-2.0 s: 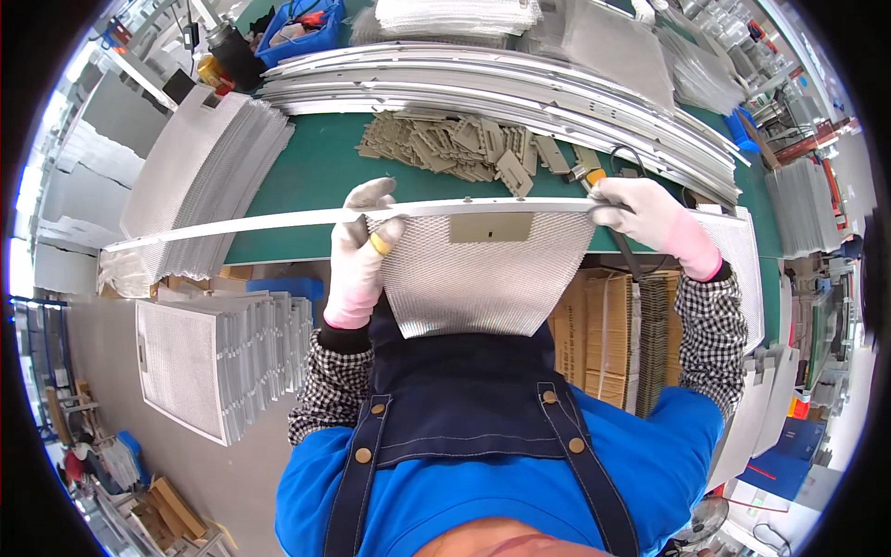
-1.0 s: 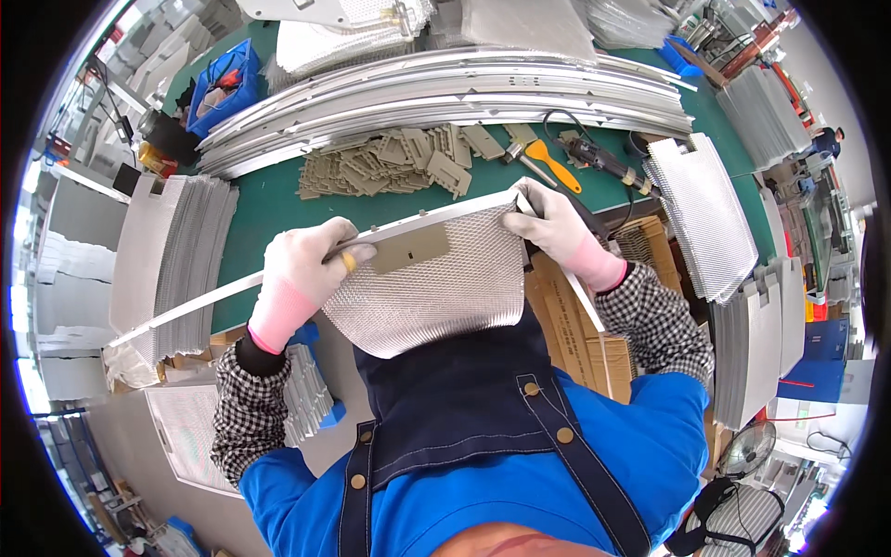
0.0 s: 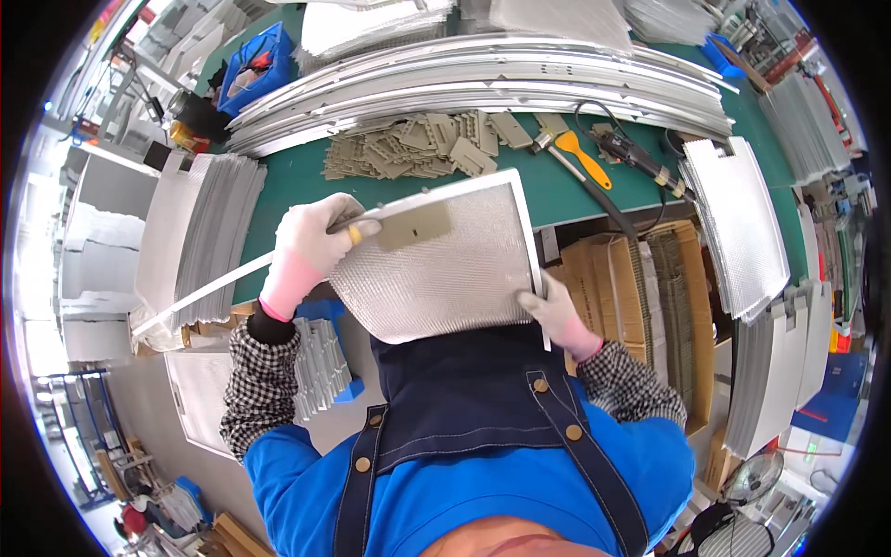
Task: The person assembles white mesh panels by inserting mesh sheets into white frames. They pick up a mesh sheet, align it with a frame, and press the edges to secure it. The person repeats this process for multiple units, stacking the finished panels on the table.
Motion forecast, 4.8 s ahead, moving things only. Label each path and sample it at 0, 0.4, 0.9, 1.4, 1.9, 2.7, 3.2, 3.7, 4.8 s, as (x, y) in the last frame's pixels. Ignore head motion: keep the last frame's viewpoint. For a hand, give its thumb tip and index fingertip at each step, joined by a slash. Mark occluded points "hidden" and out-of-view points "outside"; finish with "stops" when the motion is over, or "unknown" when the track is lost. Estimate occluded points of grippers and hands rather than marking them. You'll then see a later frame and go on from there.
metal mesh panel with white frame: (439, 265) (437, 196) (447, 186) (470, 202) (493, 196) (453, 263) (476, 299) (472, 299) (461, 292)
left hand: (366, 228)/(354, 219) (316, 128)/(318, 108) (366, 185)/(365, 182) (380, 214)/(397, 194) (403, 204)/(412, 198) (360, 229)/(362, 216) (414, 230)/(411, 217) (409, 231)/(411, 224) (345, 257)/(345, 241)
right hand: (516, 294)/(512, 271) (540, 206)/(526, 192) (554, 197)/(535, 188) (570, 218)/(552, 203) (593, 229)/(581, 211) (501, 342)/(496, 326) (444, 211)/(457, 198) (444, 227)/(459, 204) (385, 245)/(387, 222)

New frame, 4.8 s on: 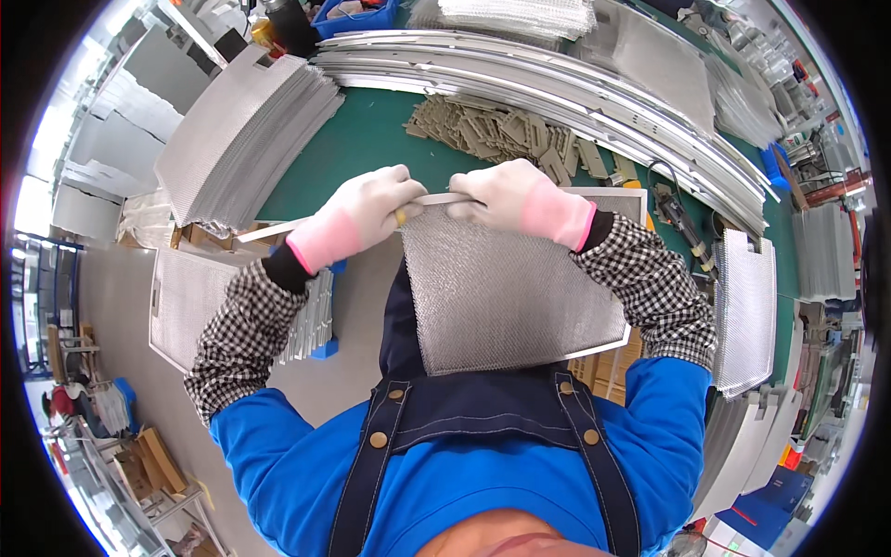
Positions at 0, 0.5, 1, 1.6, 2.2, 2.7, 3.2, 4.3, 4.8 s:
metal mesh panel with white frame: (512, 285) (523, 297) (493, 235) (524, 256) (479, 280) (442, 290) (445, 289) (459, 296) (416, 286)
left hand: (414, 211)/(418, 196) (424, 231)/(437, 210) (364, 213)/(361, 219) (475, 357)/(464, 352) (440, 205)/(435, 193) (448, 219)/(440, 206) (458, 219)/(453, 206) (517, 232)/(547, 182) (423, 204)/(419, 202)
right hand: (457, 216)/(463, 195) (466, 236)/(474, 209) (555, 303)/(547, 287) (575, 212)/(570, 195) (550, 226)/(545, 212) (473, 218)/(477, 212) (514, 217)/(522, 209) (540, 240)/(553, 227) (539, 344)/(543, 335)

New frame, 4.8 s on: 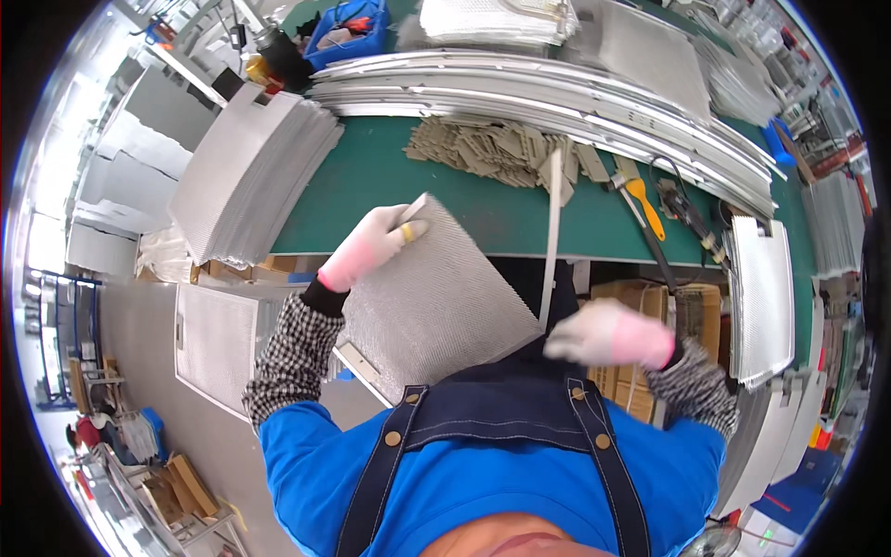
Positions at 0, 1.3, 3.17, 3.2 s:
metal mesh panel with white frame: (429, 306) (490, 252) (523, 289) (523, 288)
left hand: (428, 227)/(425, 225) (499, 162)/(491, 121) (502, 264)/(513, 230) (501, 266)/(511, 230)
right hand: (553, 353)/(557, 343) (530, 152)/(532, 147) (588, 250)/(545, 236) (587, 252)/(545, 238)

